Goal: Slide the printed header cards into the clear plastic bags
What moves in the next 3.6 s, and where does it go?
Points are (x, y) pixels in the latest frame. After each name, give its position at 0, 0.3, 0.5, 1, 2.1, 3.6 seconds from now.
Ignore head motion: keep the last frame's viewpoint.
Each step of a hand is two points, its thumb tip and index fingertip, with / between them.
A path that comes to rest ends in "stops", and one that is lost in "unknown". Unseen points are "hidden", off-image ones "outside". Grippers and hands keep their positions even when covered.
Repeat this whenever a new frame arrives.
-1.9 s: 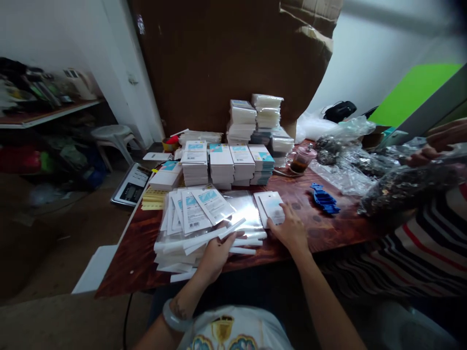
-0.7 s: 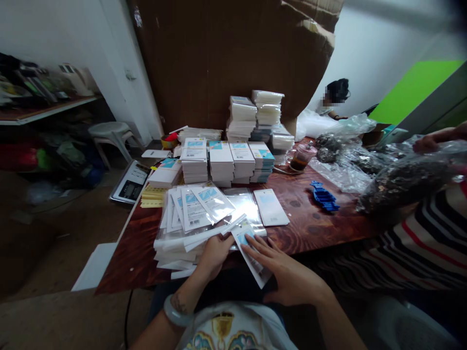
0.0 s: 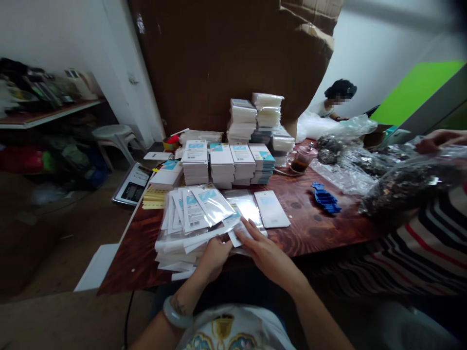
white and teal header card: (241, 228) (232, 214) (229, 214) (240, 210) (169, 210) (169, 210)
clear plastic bag: (242, 220) (236, 226) (233, 224) (242, 222) (167, 220) (167, 220)
white and teal header card: (271, 209) (271, 209) (271, 209) (271, 209) (268, 205) (258, 248)
left hand: (242, 236)/(241, 221) (248, 245)/(247, 230) (247, 245)/(246, 230) (245, 241)/(246, 230) (236, 231)/(239, 226) (244, 234)/(248, 227)
right hand: (253, 245)/(233, 230) (250, 232)/(243, 221) (255, 230)/(248, 225) (254, 221)/(252, 212) (265, 216)/(273, 204) (260, 261)/(257, 256)

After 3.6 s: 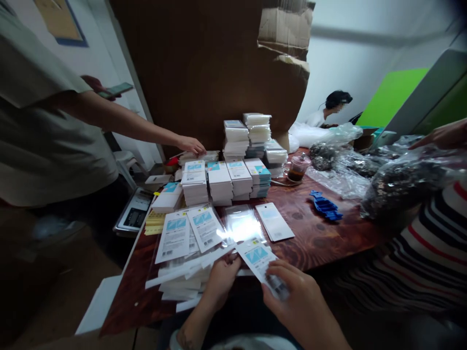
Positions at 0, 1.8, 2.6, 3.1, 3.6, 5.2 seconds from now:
white and teal header card: (174, 235) (174, 235) (174, 235) (174, 235) (174, 235) (162, 234)
clear plastic bag: (172, 247) (172, 247) (172, 247) (172, 247) (172, 247) (161, 244)
white and teal header card: (263, 266) (192, 232) (192, 232) (192, 232) (192, 232) (178, 236)
clear plastic bag: (244, 233) (194, 243) (194, 243) (194, 243) (194, 243) (179, 247)
white and teal header card: (274, 222) (274, 222) (266, 241) (271, 258) (276, 254) (195, 234)
clear plastic bag: hidden (244, 230) (244, 230) (244, 229) (247, 232) (196, 244)
left hand: (248, 253)/(251, 245) (246, 253)/(238, 237) (253, 251)/(237, 233) (263, 252)/(241, 233) (262, 252)/(241, 223) (168, 227)/(163, 219)
right hand: (266, 281)/(263, 275) (232, 236)/(230, 222) (285, 250)/(280, 247) (282, 279)/(276, 267) (286, 277)/(280, 265) (193, 246)/(202, 218)

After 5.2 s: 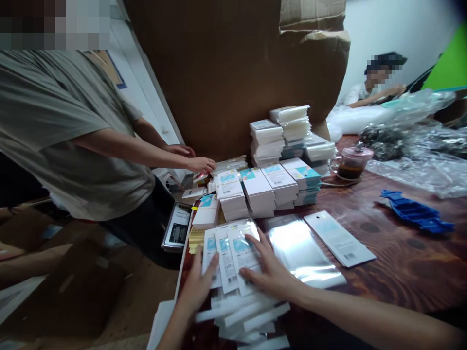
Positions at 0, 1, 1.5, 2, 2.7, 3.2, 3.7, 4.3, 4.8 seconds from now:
white and teal header card: (244, 255) (254, 247) stops
clear plastic bag: (247, 266) (255, 257) stops
pile of bagged header cards: (235, 279) (246, 258) (247, 261) (248, 268) stops
white and teal header card: (338, 238) (338, 238) (338, 238) (338, 238) (339, 229) (332, 225) (315, 231) (321, 230) (353, 288)
clear plastic bag: (303, 253) (303, 253) (303, 253) (303, 253) (303, 253) (302, 256) (307, 259) (309, 253) (303, 242)
left hand: (217, 250)/(208, 238) (245, 249)/(221, 243) (231, 246)/(212, 241) (348, 300)/(366, 295) (339, 288)/(326, 265) (321, 269)/(292, 242) (327, 271)/(293, 243) (331, 267)/(304, 246) (335, 278)/(301, 246)
right hand: (245, 271)/(247, 235) (264, 242)/(265, 224) (262, 245)/(266, 224) (336, 245)/(321, 223) (367, 252)/(349, 238) (369, 242)/(354, 233) (344, 241)/(329, 232) (356, 246)/(342, 237) (418, 338)/(380, 312)

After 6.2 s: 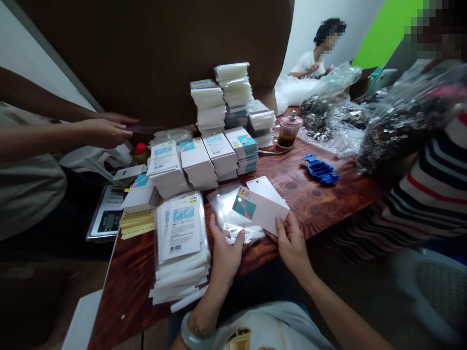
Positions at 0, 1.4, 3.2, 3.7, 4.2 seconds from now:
white and teal header card: (260, 210) (273, 215) (169, 227) stops
clear plastic bag: (235, 214) (239, 215) (174, 237) stops
white and teal header card: (267, 192) (267, 192) (267, 192) (265, 195) (348, 274)
left hand: (245, 228)/(219, 214) (229, 212)/(227, 206) (244, 225)/(227, 209) (234, 230)/(222, 208) (236, 219)/(237, 216)
right hand: (275, 218)/(274, 212) (292, 227)/(287, 220) (236, 224)/(225, 201) (283, 204)/(270, 201) (335, 238)/(331, 238)

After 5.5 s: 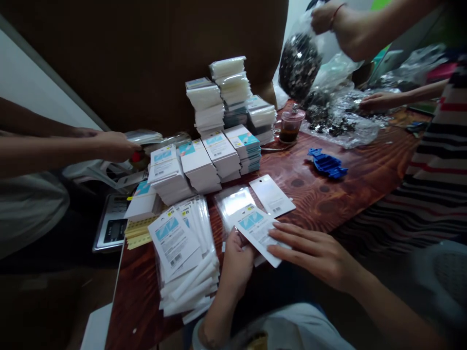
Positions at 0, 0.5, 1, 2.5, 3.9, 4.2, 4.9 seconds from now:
white and teal header card: (264, 235) (249, 213) (182, 236) (182, 236) hidden hidden hidden
clear plastic bag: (241, 216) (243, 218) (186, 248) (186, 248) hidden hidden hidden
white and teal header card: (272, 196) (272, 196) (272, 196) (302, 248) (177, 219) (161, 255) (149, 261)
clear plastic bag: hidden hidden (239, 207) (246, 221) (182, 227) (169, 263) (155, 273)
clear plastic bag: hidden hidden hidden hidden (243, 218) (243, 218) (249, 228)
left hand: (268, 237)/(254, 217) (269, 244)/(254, 221) (246, 225)/(259, 232) (264, 240)/(244, 217) (252, 236)/(243, 222) unknown
right hand: (293, 257)/(269, 251) (275, 224)/(249, 215) (214, 237)/(204, 220) (338, 252)/(334, 245) (208, 266)/(181, 255) (208, 250)/(195, 235) (297, 209)/(291, 205)

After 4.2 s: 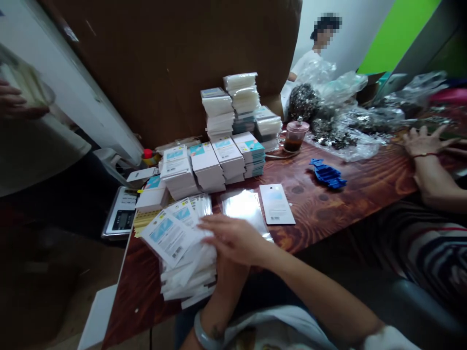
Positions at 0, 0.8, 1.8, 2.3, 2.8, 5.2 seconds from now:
white and teal header card: (170, 237) (154, 245) stops
clear plastic bag: (177, 244) (166, 249) stops
white and teal header card: (277, 204) (276, 198) (256, 239) (237, 212) (178, 238) (178, 238)
clear plastic bag: (244, 211) (249, 223) (246, 213) (241, 221) (182, 250) (168, 255)
right hand: (211, 239)/(200, 225) (294, 210)/(290, 207) (287, 264)/(265, 255) (258, 222)/(237, 213) (219, 239)/(203, 229) (252, 234)/(242, 207)

